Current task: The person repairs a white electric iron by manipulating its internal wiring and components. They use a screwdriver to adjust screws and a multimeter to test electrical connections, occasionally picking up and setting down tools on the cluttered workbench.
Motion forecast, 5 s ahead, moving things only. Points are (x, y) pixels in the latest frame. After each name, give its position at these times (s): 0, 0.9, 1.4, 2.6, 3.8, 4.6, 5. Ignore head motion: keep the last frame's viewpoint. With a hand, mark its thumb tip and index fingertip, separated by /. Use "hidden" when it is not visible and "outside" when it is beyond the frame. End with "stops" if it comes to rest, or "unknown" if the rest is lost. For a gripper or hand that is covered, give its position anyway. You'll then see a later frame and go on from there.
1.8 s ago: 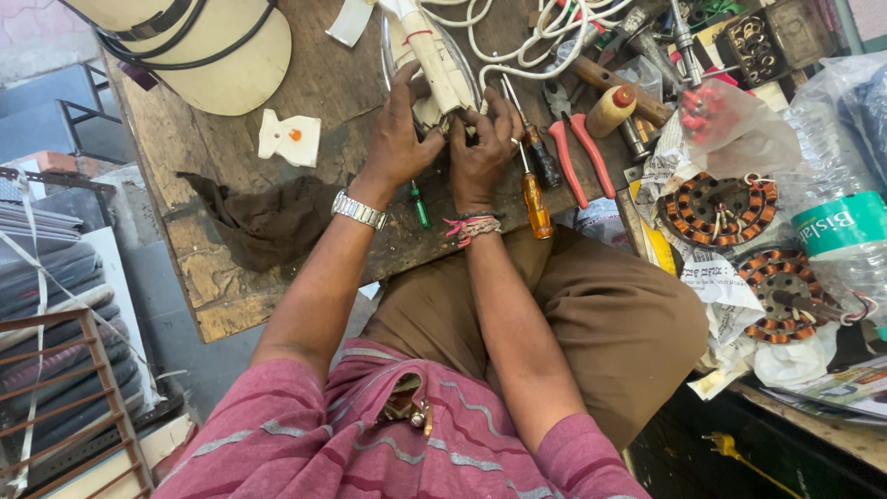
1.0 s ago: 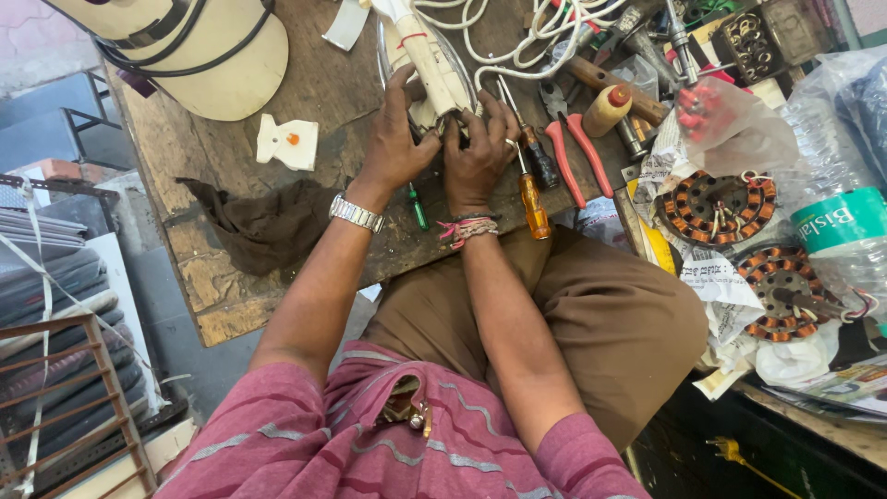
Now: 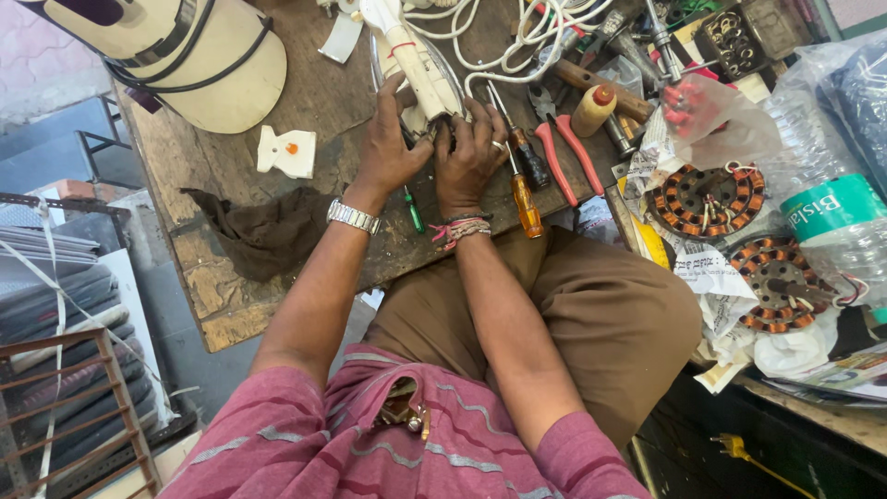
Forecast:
white electric iron: (413, 64) (412, 73) (421, 80) (428, 77) stops
long screwdriver with amber handle: (516, 173) (516, 173) (520, 184) (501, 207) stops
left hand: (431, 130)/(401, 71) (441, 134)/(395, 73) (446, 131)/(411, 72) (444, 124)/(425, 72) stops
right hand: (442, 126)/(451, 122) (480, 123)/(476, 113) (510, 214)/(542, 186) (508, 229)/(519, 209) (506, 225)/(519, 206) (504, 224)/(520, 215) (502, 224)/(518, 216)

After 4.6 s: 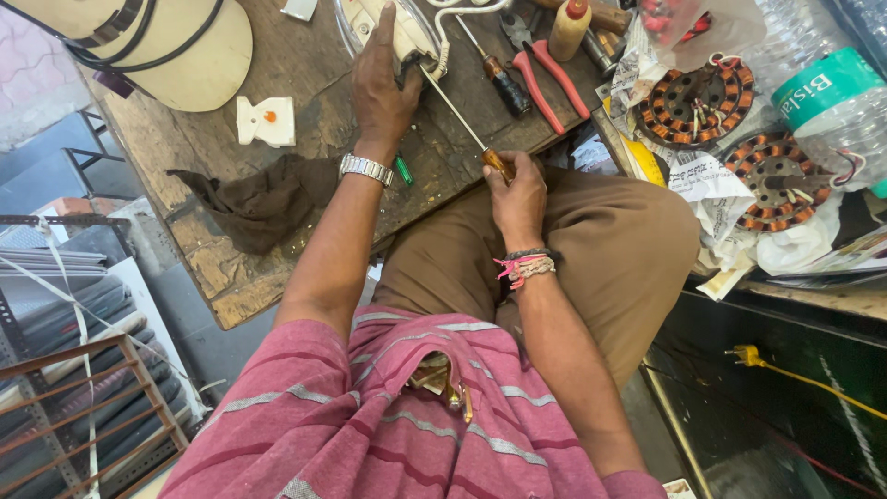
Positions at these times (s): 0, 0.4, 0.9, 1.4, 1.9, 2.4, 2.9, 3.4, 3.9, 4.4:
long screwdriver with amber handle: (482, 146) (482, 146) (482, 147) (478, 147) (470, 148) (465, 151) (481, 141) (472, 149) stops
right hand: (489, 167)/(505, 156) (487, 167)/(502, 157) (489, 168)/(500, 158) (491, 162)/(495, 155) (476, 177)/(491, 161) (476, 158)/(471, 180) (489, 158)/(501, 148) (478, 179)/(494, 162) (476, 166)/(483, 160) (485, 160)/(479, 170)

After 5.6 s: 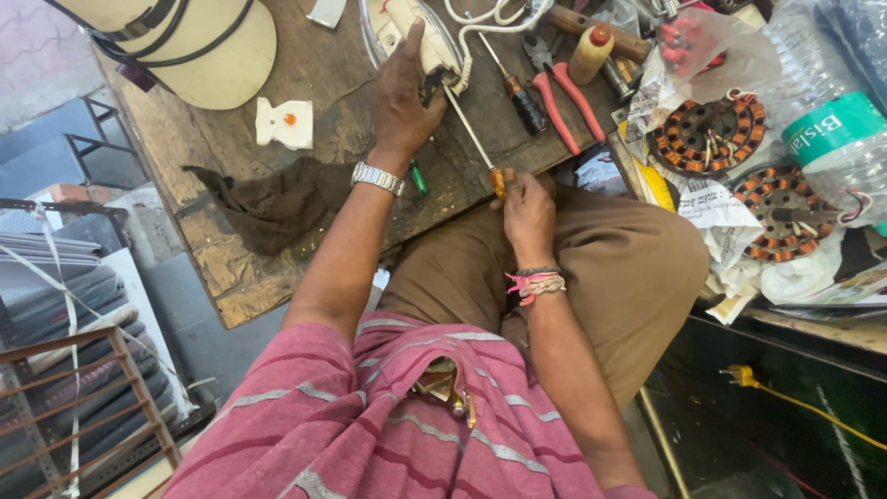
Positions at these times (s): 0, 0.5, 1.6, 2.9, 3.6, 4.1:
white electric iron: (412, 30) (415, 28) (408, 28) (425, 49) (403, 24) (400, 17)
right hand: (505, 171)/(503, 182) (492, 174)/(517, 174) (491, 175)/(499, 179) (494, 174)/(486, 193) (481, 184)/(500, 182) (483, 180)/(503, 183)

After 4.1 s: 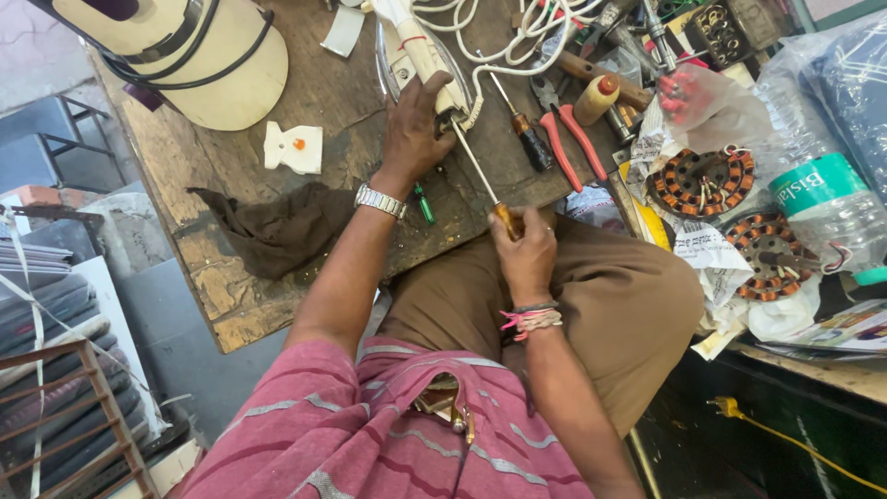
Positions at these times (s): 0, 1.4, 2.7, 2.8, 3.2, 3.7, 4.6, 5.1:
long screwdriver with amber handle: (493, 197) (498, 199) (492, 199) (489, 198) (483, 201) (506, 196) (489, 154) (489, 154)
left hand: (449, 130)/(443, 75) (452, 132)/(445, 79) (451, 132)/(440, 77) (449, 128)/(440, 76) (453, 130)/(440, 80) (449, 141)/(431, 62) (412, 144)/(401, 121) (427, 136)/(419, 130)
right hand: (493, 214)/(511, 217) (497, 215)/(511, 210) (491, 213)/(505, 207) (489, 210)/(501, 205) (492, 208)/(485, 220) (510, 208)/(506, 211) (494, 201)/(497, 184) (493, 197)/(498, 179)

